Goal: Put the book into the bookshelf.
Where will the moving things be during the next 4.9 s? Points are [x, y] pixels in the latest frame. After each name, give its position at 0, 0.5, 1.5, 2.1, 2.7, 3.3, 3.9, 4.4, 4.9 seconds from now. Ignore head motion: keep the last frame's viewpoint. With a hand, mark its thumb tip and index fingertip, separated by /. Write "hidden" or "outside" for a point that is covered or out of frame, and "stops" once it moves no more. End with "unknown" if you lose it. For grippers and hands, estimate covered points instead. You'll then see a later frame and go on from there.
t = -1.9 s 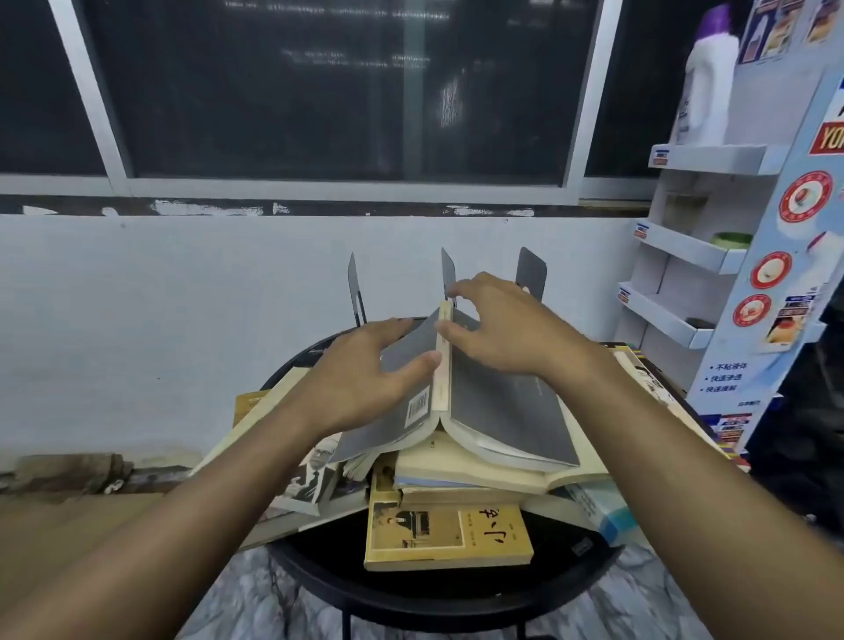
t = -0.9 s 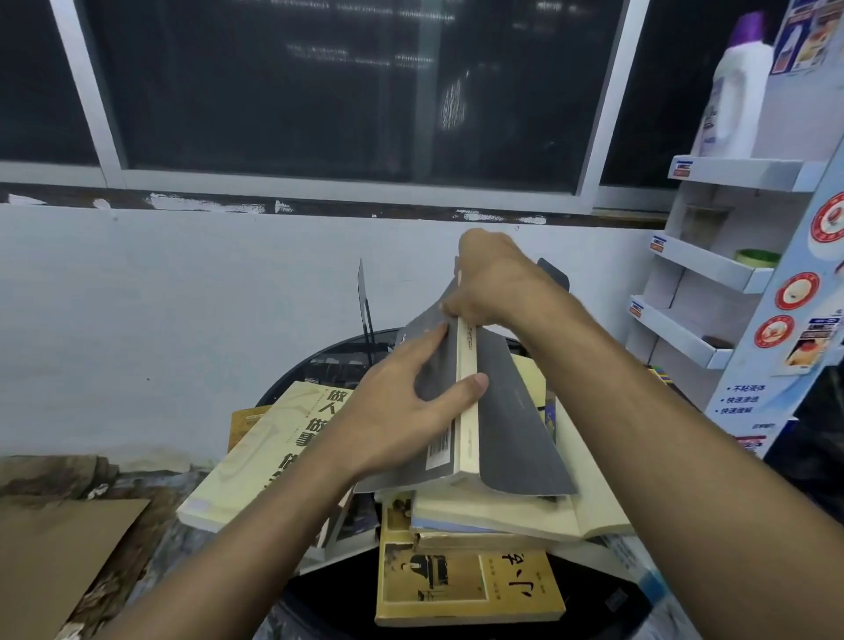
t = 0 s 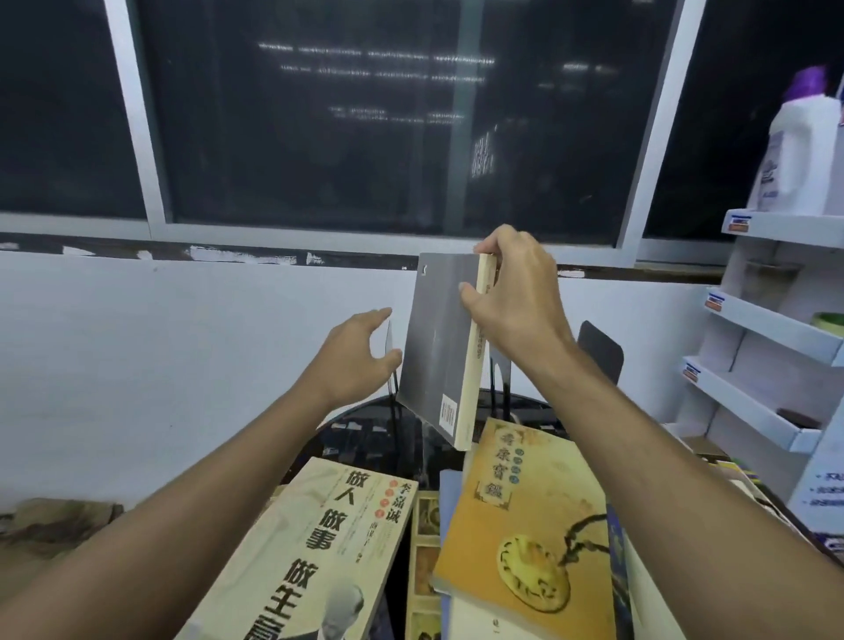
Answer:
gray book with cream spine: [443, 346] [422, 368] [406, 389] [400, 391] [428, 382] stops
orange book with dark blue spine: [530, 528] [530, 528] [530, 528] [530, 528] [530, 528] [519, 519] [518, 504] [524, 455] [521, 404]
left hand: [400, 347]/[388, 304] [392, 362]/[392, 319] [408, 396]/[398, 322] [405, 396]/[402, 332] [407, 397]/[379, 334] [553, 486]/[524, 425] [536, 514]/[506, 438] [540, 462]/[503, 363] [509, 397]/[481, 305]
right hand: [462, 281]/[477, 251] [438, 327]/[445, 309] [407, 345]/[413, 336] [405, 370]/[397, 337] [447, 386]/[450, 347] [586, 498]/[600, 452] [561, 488]/[580, 428] [582, 401]/[603, 336] [545, 340]/[578, 273]

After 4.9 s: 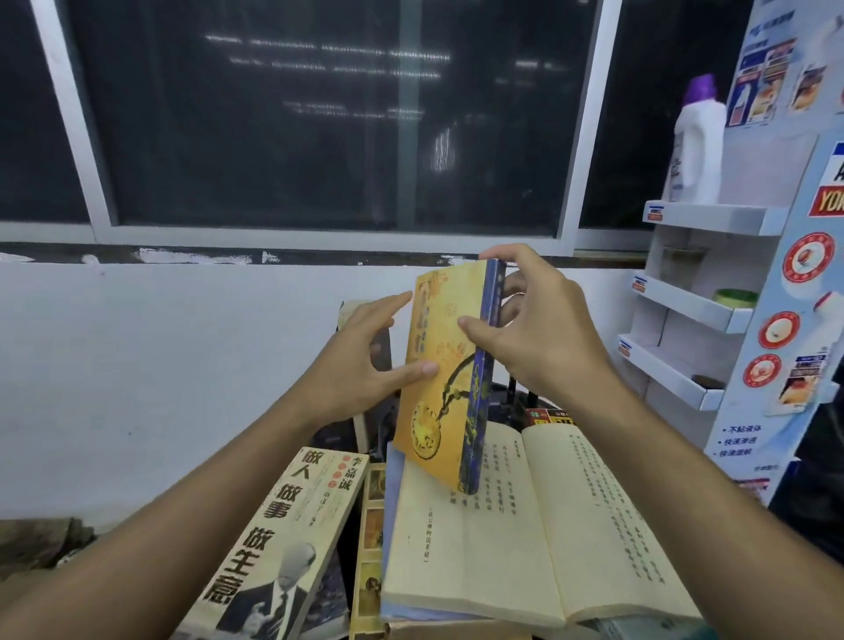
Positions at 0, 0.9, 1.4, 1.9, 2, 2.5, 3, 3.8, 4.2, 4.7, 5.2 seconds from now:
gray book with cream spine: [365, 363] [350, 374] [346, 374] [349, 376] [348, 376] [347, 376] [346, 374] [364, 376] stops
orange book with dark blue spine: [448, 373] [376, 364] [369, 372] [363, 372] [363, 373] [360, 372] [360, 369] [396, 376] stops
light blue illustrated book: [541, 521] [541, 521] [541, 521] [541, 521] [541, 521] [541, 521] [541, 521] [541, 521] [541, 521] [544, 516] [552, 504]
left hand: [434, 366]/[412, 289] [353, 359]/[357, 313] [352, 359]/[351, 312] [353, 361]/[356, 314] [354, 361]/[357, 314] [353, 363]/[356, 317] [377, 370]/[372, 317] [471, 466]/[461, 419] [469, 472]/[455, 430] [473, 442]/[466, 404] [536, 375]/[543, 351]
right hand: [459, 314]/[484, 257] [377, 333]/[386, 301] [362, 355]/[374, 324] [367, 380]/[358, 327] [367, 376]/[359, 325] [364, 376]/[355, 322] [394, 378]/[395, 327] [577, 476]/[560, 422] [579, 480]/[563, 428] [586, 474]/[568, 429] [623, 456]/[600, 406]

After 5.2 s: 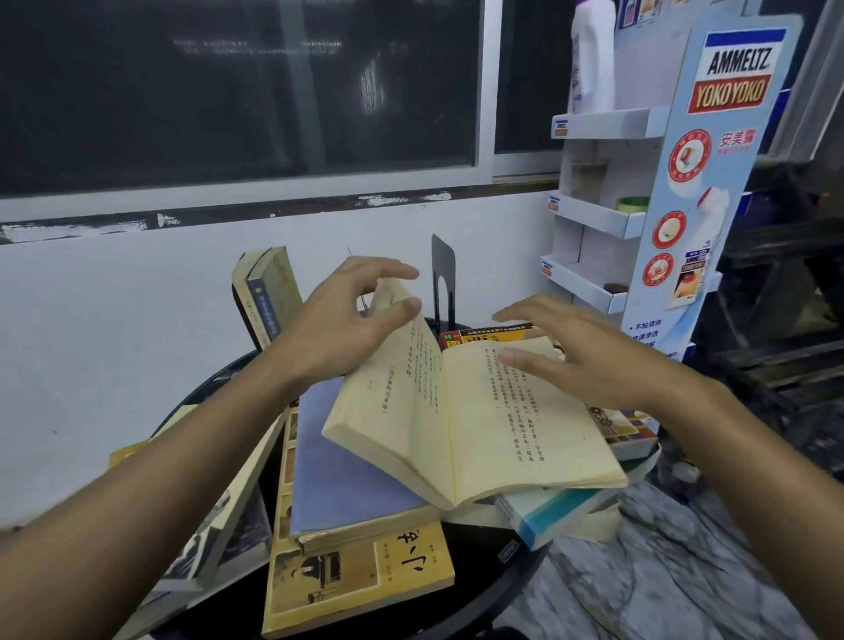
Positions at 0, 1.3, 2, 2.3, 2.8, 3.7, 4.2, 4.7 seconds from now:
light blue illustrated book: [448, 409] [498, 416] [485, 338] [481, 306] [492, 312] [538, 311] [492, 280] [355, 293]
left hand: [415, 292]/[424, 267] [472, 409]/[461, 365] [444, 317]/[430, 266] [437, 300]/[435, 243] [466, 333]/[449, 254] [570, 380]/[533, 292] [464, 330]/[452, 281] [259, 297]/[249, 252]
right hand: [503, 354]/[488, 314] [516, 403]/[505, 370] [514, 324]/[511, 289] [511, 302]/[512, 258] [489, 325]/[499, 241] [547, 282]/[572, 209] [512, 235]/[534, 170] [349, 236]/[361, 188]

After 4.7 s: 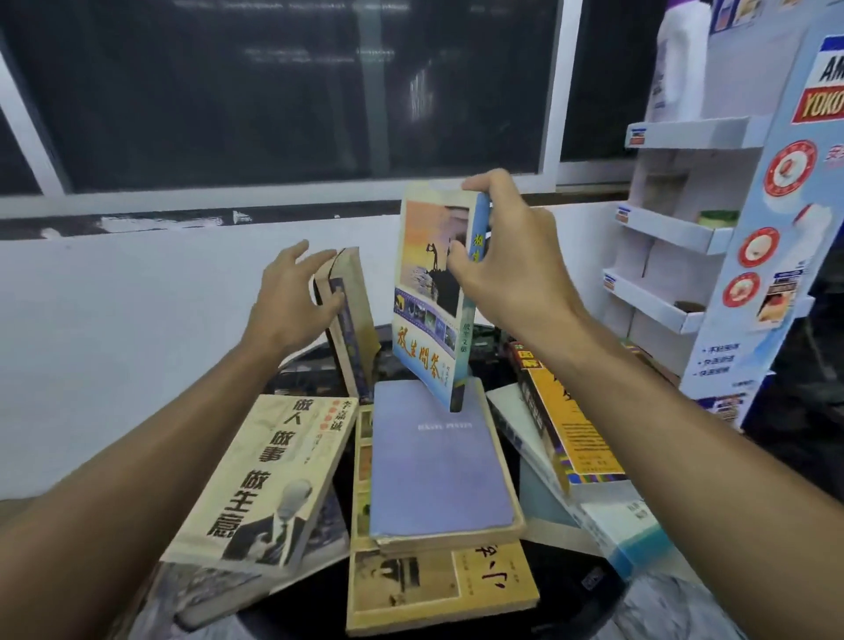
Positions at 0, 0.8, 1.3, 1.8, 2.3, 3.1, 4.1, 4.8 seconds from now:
orange book with dark blue spine: [355, 323] [343, 320] [340, 323] [337, 322] [331, 322] [329, 321] [341, 339] [341, 339]
light blue illustrated book: [438, 297] [345, 299] [339, 315] [334, 316] [327, 314] [335, 317] [393, 347] [393, 347]
thick lavender dictionary: [439, 462] [439, 462] [439, 462] [439, 462] [439, 462] [439, 462] [437, 457] [423, 427]
left hand: [340, 296]/[332, 251] [339, 304]/[341, 272] [341, 305]/[341, 269] [341, 304]/[340, 269] [340, 305]/[340, 269] [345, 311]/[338, 268] [414, 439]/[409, 388] [392, 416]/[391, 357]
right hand: [447, 240]/[465, 193] [370, 269]/[381, 238] [364, 292]/[372, 264] [358, 322]/[360, 268] [356, 328]/[349, 266] [356, 332]/[360, 260] [440, 442]/[459, 388] [441, 424]/[462, 340]

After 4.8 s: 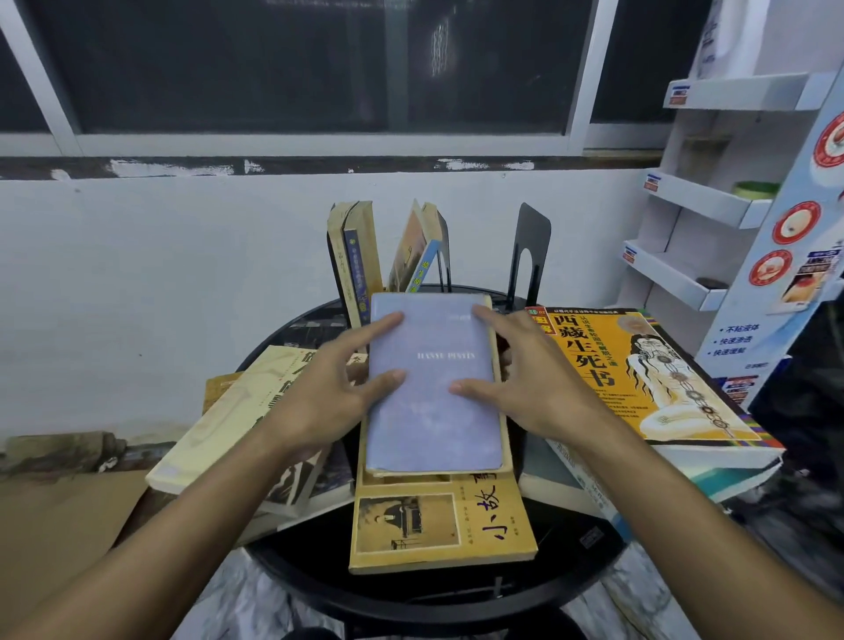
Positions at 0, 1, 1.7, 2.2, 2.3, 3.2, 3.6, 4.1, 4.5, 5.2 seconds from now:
light blue illustrated book: [415, 253] [415, 253] [415, 253] [415, 253] [415, 253] [415, 253] [426, 253] [399, 256] [377, 269] [362, 265]
thick lavender dictionary: [434, 383] [430, 349] [508, 375] [530, 371] [530, 371] [518, 348] [512, 332] [495, 302] [438, 268] [398, 259]
left hand: [403, 370]/[404, 311] [385, 387]/[394, 330] [493, 410]/[504, 342] [515, 425]/[504, 346] [517, 422]/[503, 349] [441, 308]/[438, 260] [441, 276]/[447, 230] [404, 266]/[408, 223] [369, 264]/[367, 218] [349, 266]/[357, 221]
right hand: [451, 382]/[477, 300] [450, 363]/[451, 268] [539, 361]/[528, 288] [531, 348]/[556, 277] [522, 339]/[559, 277] [518, 298]/[545, 251] [513, 284]/[539, 236] [498, 257]/[523, 209] [436, 230]/[458, 183] [394, 236]/[406, 187]

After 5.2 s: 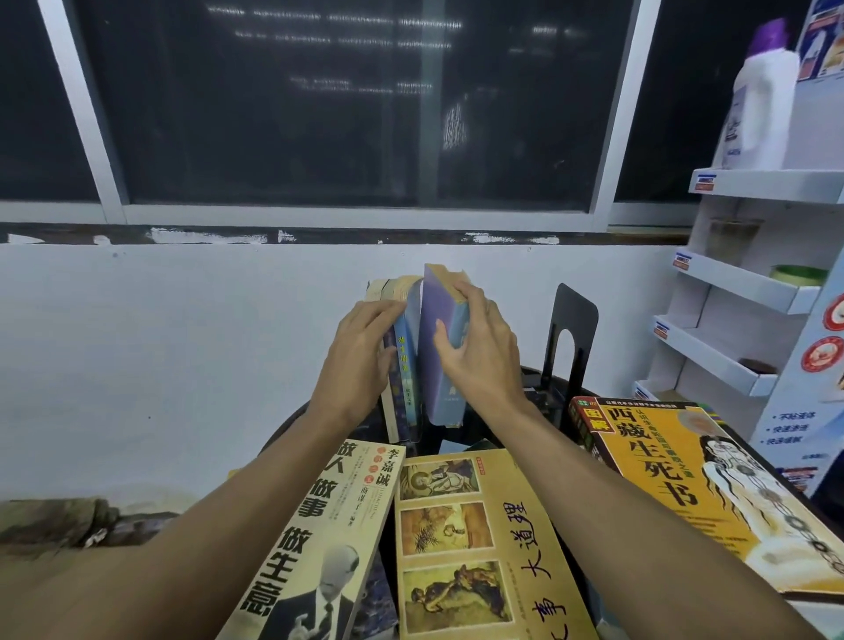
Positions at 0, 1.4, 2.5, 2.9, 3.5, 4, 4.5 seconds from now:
thick lavender dictionary: [443, 346] [428, 372] [402, 402] stops
cream book with man's portrait: [323, 541] [323, 541] [323, 541] [302, 538] [309, 529] [311, 489] [300, 426]
left hand: [389, 350]/[401, 305] [390, 339]/[406, 302] [368, 394]/[382, 342] [308, 509]/[309, 455] [303, 538]/[301, 474] [254, 505]/[256, 447] [225, 468]/[224, 398]
right hand: [440, 323]/[455, 275] [432, 360]/[430, 315] [421, 368]/[440, 316] [360, 492]/[387, 438] [342, 536]/[376, 460] [349, 497]/[357, 422] [350, 431]/[328, 357]

